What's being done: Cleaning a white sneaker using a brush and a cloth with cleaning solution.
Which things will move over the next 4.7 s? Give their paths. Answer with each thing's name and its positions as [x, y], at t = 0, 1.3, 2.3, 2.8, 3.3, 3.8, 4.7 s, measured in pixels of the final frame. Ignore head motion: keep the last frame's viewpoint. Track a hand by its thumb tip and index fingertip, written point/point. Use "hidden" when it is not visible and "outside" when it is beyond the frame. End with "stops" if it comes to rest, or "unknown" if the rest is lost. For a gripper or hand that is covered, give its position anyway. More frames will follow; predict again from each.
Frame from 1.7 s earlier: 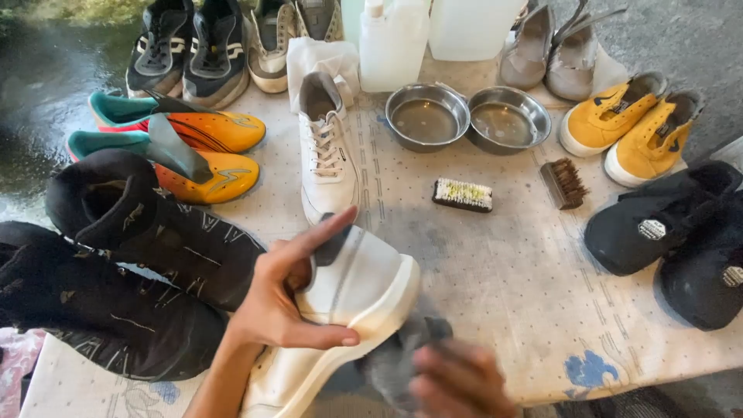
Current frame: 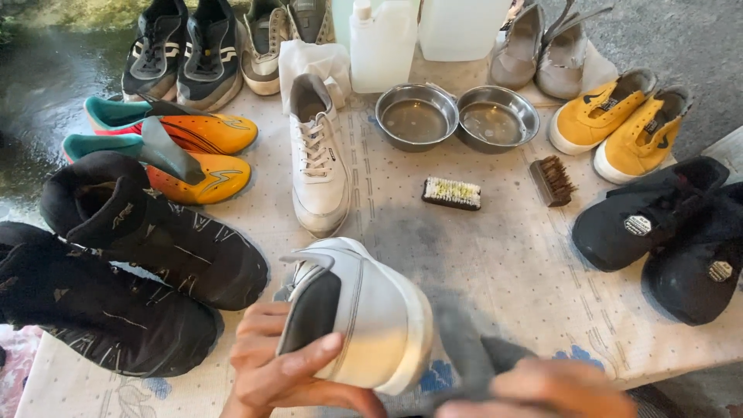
white sneaker without laces: [354, 313] [375, 180] [306, 128] [291, 141] [327, 149] [377, 196] [325, 133]
gray cloth: [482, 360] [432, 288] [401, 302] [418, 316] [409, 323] [521, 210] [414, 300]
left hand: [391, 407]/[342, 334] [376, 81]/outside [226, 26]/outside [108, 32]/outside [182, 36]/outside [260, 103]/[341, 1] [160, 42]/outside
right hand: outside/[477, 406] [406, 241]/[401, 208] [389, 280]/[399, 256] [453, 259]/[443, 242] [445, 281]/[431, 259] [543, 222]/[553, 147] [421, 271]/[431, 234]

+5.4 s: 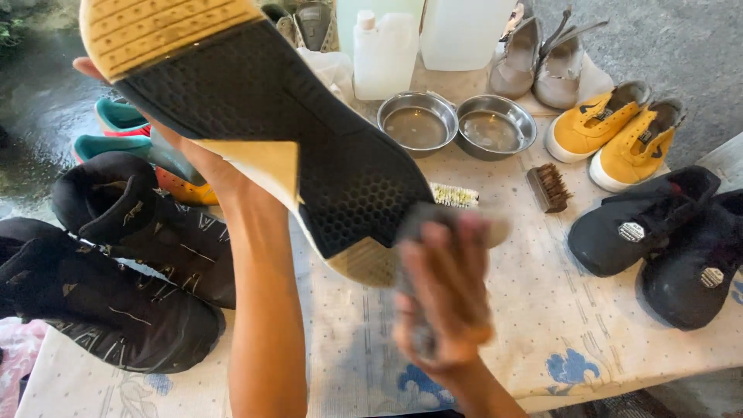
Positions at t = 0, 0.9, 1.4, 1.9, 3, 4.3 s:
white sneaker without laces: [273, 128] [312, 156] [423, 224] [448, 251] [345, 262] [383, 289]
gray cloth: [427, 255] [428, 329] [428, 329] [428, 329] [434, 296] [523, 239]
left hand: [110, 62]/[82, 38] [486, 167]/[507, 138] [514, 258]/[602, 304] [346, 223]/[363, 197] [350, 277]/[326, 234] [379, 319]/[372, 256]
right hand: [402, 294]/[421, 252] [479, 302]/[506, 179] [506, 285]/[521, 196] [545, 281]/[532, 208] [443, 343]/[431, 282] [474, 223]/[473, 188]

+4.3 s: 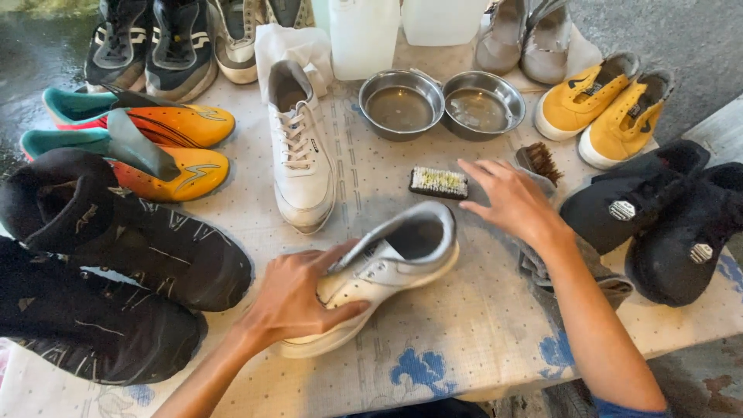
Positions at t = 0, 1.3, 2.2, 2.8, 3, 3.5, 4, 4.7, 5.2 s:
white sneaker without laces: [371, 279] [382, 283] [380, 266] [396, 274] [393, 273] [394, 274] [391, 272] [383, 277] [384, 277]
black brush with white bristles: [439, 183] [384, 92] [396, 105] stops
brown wooden brush: [540, 163] [540, 163] [534, 156] [527, 78] [497, 74] [482, 96] [497, 81] [487, 90] [483, 98]
left hand: [368, 311]/[359, 245] [371, 319]/[367, 243] [372, 295]/[364, 231] [384, 303]/[377, 236] [385, 303]/[378, 235] [385, 306]/[378, 233] [376, 286]/[368, 244] [348, 257]/[359, 252] [347, 262]/[359, 253]
right hand: [464, 205]/[462, 168] [393, 108]/[380, 86] [522, 169]/[554, 160] [525, 88]/[542, 67] [497, 94]/[520, 55] [486, 107]/[492, 85] [506, 89]/[508, 69] [496, 99]/[500, 75] [490, 105]/[493, 81]

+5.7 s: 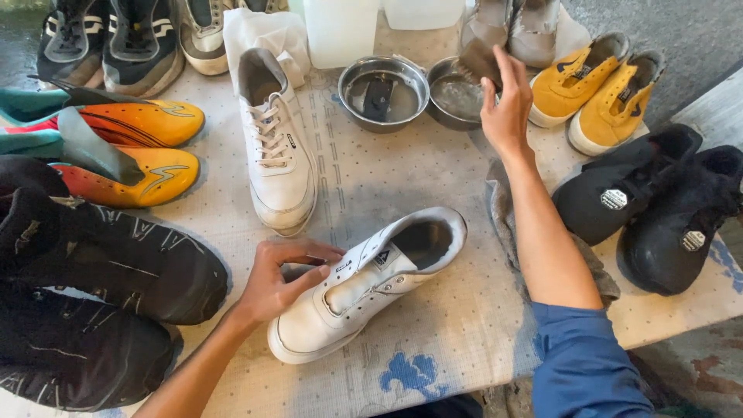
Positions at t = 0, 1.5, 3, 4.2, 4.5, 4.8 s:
white sneaker without laces: [369, 282] [394, 269] [382, 282] stops
left hand: [329, 265]/[342, 257] [414, 330]/[419, 249] [388, 269]/[408, 272] [383, 268]/[396, 241] [388, 257]/[394, 248] [397, 261]/[393, 248]
right hand: [490, 74]/[497, 47] [481, 84]/[485, 55] stops

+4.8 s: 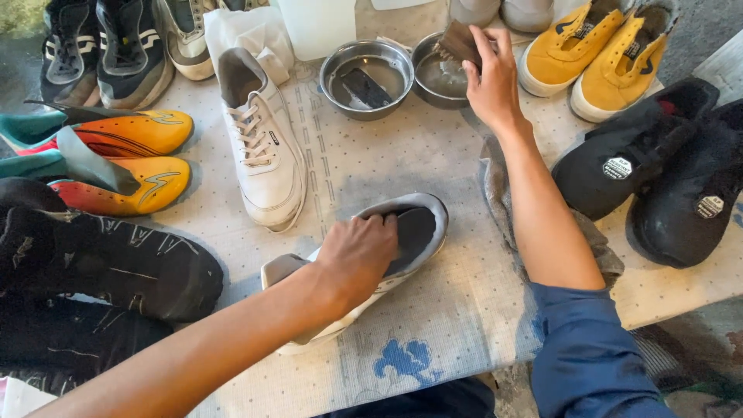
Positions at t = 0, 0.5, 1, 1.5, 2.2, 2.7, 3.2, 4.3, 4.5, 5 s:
white sneaker without laces: [369, 273] [367, 275] [366, 275] [367, 277] [361, 267] [361, 276] [407, 254] [366, 264] [357, 256] [356, 259]
left hand: [387, 250]/[383, 237] [377, 247]/[382, 241] [394, 255]/[384, 240] [372, 262]/[389, 240] [372, 258]/[390, 221] [368, 267]/[399, 247] [379, 250]/[404, 217] [323, 278]/[339, 229] [321, 262]/[337, 217] [313, 289]/[320, 240]

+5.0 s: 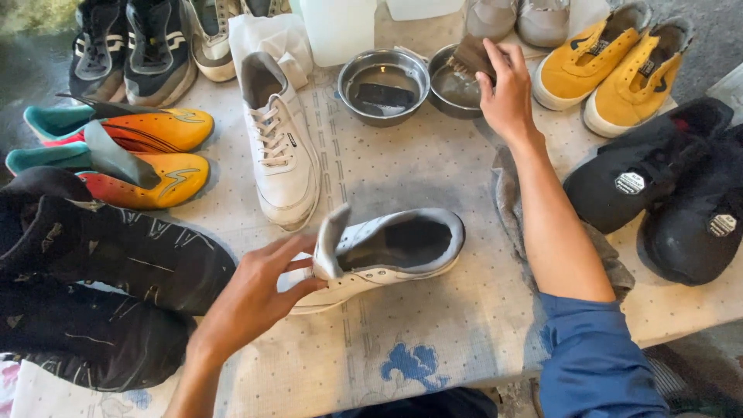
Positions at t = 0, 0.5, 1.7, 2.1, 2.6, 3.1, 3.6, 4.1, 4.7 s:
white sneaker without laces: [366, 258] [368, 255] [384, 269] [351, 258] [358, 250] [355, 243] [354, 247] [388, 243] [350, 243]
brown wooden brush: [471, 58] [472, 57] [471, 58] [484, 42] [479, 55] [474, 56] stops
left hand: [323, 286]/[332, 238] [322, 265]/[323, 245] [391, 336]/[377, 222] [360, 246]/[330, 149] [345, 246]/[310, 218] [325, 302]/[319, 222] [319, 297]/[301, 204] [354, 284]/[341, 218] [300, 281]/[304, 239]
right hand: [480, 71]/[486, 38] [480, 71]/[485, 38] [482, 71]/[486, 37] [493, 57]/[500, 24] [490, 68]/[491, 37] stops

